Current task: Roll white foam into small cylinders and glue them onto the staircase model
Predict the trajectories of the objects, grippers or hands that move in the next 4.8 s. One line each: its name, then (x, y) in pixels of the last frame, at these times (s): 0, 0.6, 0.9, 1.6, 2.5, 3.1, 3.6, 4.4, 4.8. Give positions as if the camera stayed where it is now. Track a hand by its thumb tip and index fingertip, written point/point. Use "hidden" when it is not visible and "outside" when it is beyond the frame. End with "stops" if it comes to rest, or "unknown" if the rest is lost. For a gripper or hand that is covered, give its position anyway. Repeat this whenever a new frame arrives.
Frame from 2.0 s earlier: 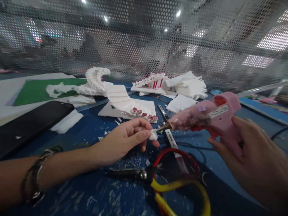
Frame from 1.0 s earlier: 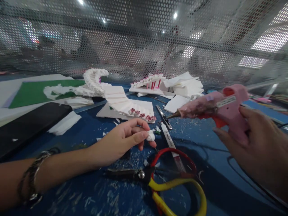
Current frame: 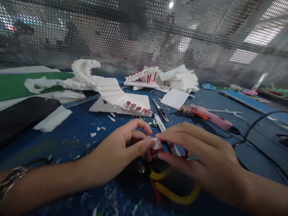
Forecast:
small white foam roll: (156, 143) (157, 144) (158, 144) (158, 144) (157, 145) (158, 145) (158, 145) (161, 149) (159, 148)
left hand: (157, 140)/(151, 137) (158, 140)/(152, 137) (157, 139)/(152, 137) (158, 141)/(156, 143) (160, 148)/(157, 144) (161, 149)/(158, 145) (160, 147)/(156, 139) (161, 163)/(159, 142) (160, 155)/(158, 153)
right hand: (160, 152)/(157, 147) (162, 149)/(164, 148) (160, 148)/(160, 148) (163, 146)/(166, 146) (163, 148)/(160, 146) (164, 146)/(166, 149) (166, 147)/(169, 151) (161, 153)/(160, 151) (159, 153)/(156, 151)

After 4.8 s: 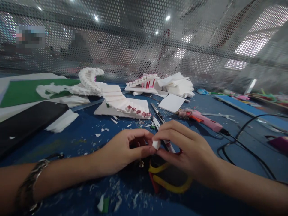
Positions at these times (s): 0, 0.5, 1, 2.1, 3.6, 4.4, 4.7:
small white foam roll: (156, 144) (155, 145) (170, 123) (170, 123) (142, 142) (139, 136) (141, 136)
white marker with pink cap: (163, 137) (163, 137) (163, 137) (163, 137) (163, 137) (163, 137) (164, 131)
left hand: (157, 150)/(156, 149) (158, 150)/(160, 148) (153, 147)/(152, 149) (156, 154)/(146, 155) (143, 148)/(149, 144) (142, 142)/(141, 137) (143, 142)/(145, 138)
right hand: (156, 148)/(154, 146) (157, 150)/(154, 148) (170, 122)/(163, 129) (172, 122)/(164, 128) (162, 118)/(171, 119) (167, 129)/(161, 134) (161, 131)/(160, 136)

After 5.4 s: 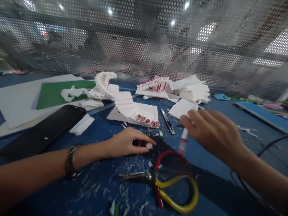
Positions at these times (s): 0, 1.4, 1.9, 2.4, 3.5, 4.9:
small white foam roll: (149, 146) (146, 136) (146, 133) (146, 133) (146, 132) (147, 135)
white marker with pink cap: (185, 133) (176, 139) (177, 138) (176, 138) (179, 137) (181, 139)
left hand: (149, 150)/(154, 146) (148, 140)/(148, 137) (147, 137)/(150, 134) (146, 137)/(150, 134) (147, 136)/(148, 135) (147, 139)/(150, 136)
right hand: (191, 117)/(188, 124) (170, 136)/(159, 136) (169, 134)/(158, 134) (168, 135)/(156, 134) (170, 132)/(159, 133) (173, 131)/(162, 135)

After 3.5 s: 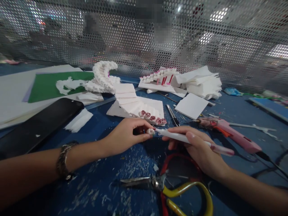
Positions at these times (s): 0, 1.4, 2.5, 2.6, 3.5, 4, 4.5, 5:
small white foam roll: (151, 131) (152, 134) (152, 134) (152, 134) (152, 135) (147, 138) stops
white marker with pink cap: (194, 141) (198, 143) (197, 143) (199, 143) (201, 141) (204, 143) (203, 145) (202, 145)
left hand: (152, 136)/(153, 134) (153, 139)/(156, 136) (154, 138)/(157, 135) (155, 138)/(158, 135) (153, 139)/(156, 137) (113, 146)/(124, 134) (2, 144)/(32, 110) (17, 132)/(26, 107)
right hand: (182, 133)/(168, 133) (185, 132)/(172, 137) (185, 134)/(173, 139) (187, 132)/(175, 138) (190, 130)/(179, 136) (194, 130)/(180, 138) (192, 134)/(180, 142) (186, 133)/(176, 141)

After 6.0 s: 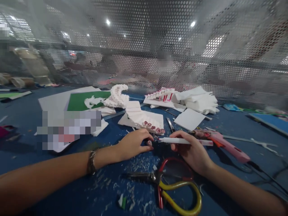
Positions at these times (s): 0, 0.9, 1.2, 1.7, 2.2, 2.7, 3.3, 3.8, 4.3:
white marker with pink cap: (185, 141) (178, 145) (178, 145) (179, 145) (179, 146) (179, 147) stops
left hand: (152, 147)/(153, 142) (151, 147)/(156, 133) (152, 147)/(157, 134) (151, 147)/(157, 134) (151, 147)/(157, 134) (149, 147)/(156, 136) (149, 146)/(155, 139) (150, 149)/(153, 141) (150, 148)/(152, 143)
right hand: (179, 134)/(171, 141) (168, 140)/(162, 144) (168, 139)/(161, 145) (168, 140)/(162, 145) (168, 140)/(163, 146) (167, 142)/(162, 148) (168, 140)/(162, 147) (166, 141)/(161, 148) (168, 142)/(162, 150)

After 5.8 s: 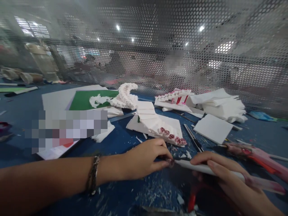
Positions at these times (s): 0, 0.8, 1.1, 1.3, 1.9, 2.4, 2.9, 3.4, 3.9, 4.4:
left hand: (170, 165)/(172, 165) (170, 164)/(172, 166) (171, 164)/(172, 166) (171, 165)/(172, 166) (170, 165)/(175, 165) (174, 172)/(173, 167) (174, 173)/(172, 169) (174, 172)/(172, 169) stops
right hand: (201, 159)/(191, 169) (201, 158)/(193, 169) (201, 158)/(194, 168) (202, 159)/(195, 171) (202, 160)/(193, 171) (201, 158)/(193, 168) (203, 161)/(196, 171) (203, 159)/(196, 171) (205, 159)/(198, 170) (203, 162)/(197, 174)

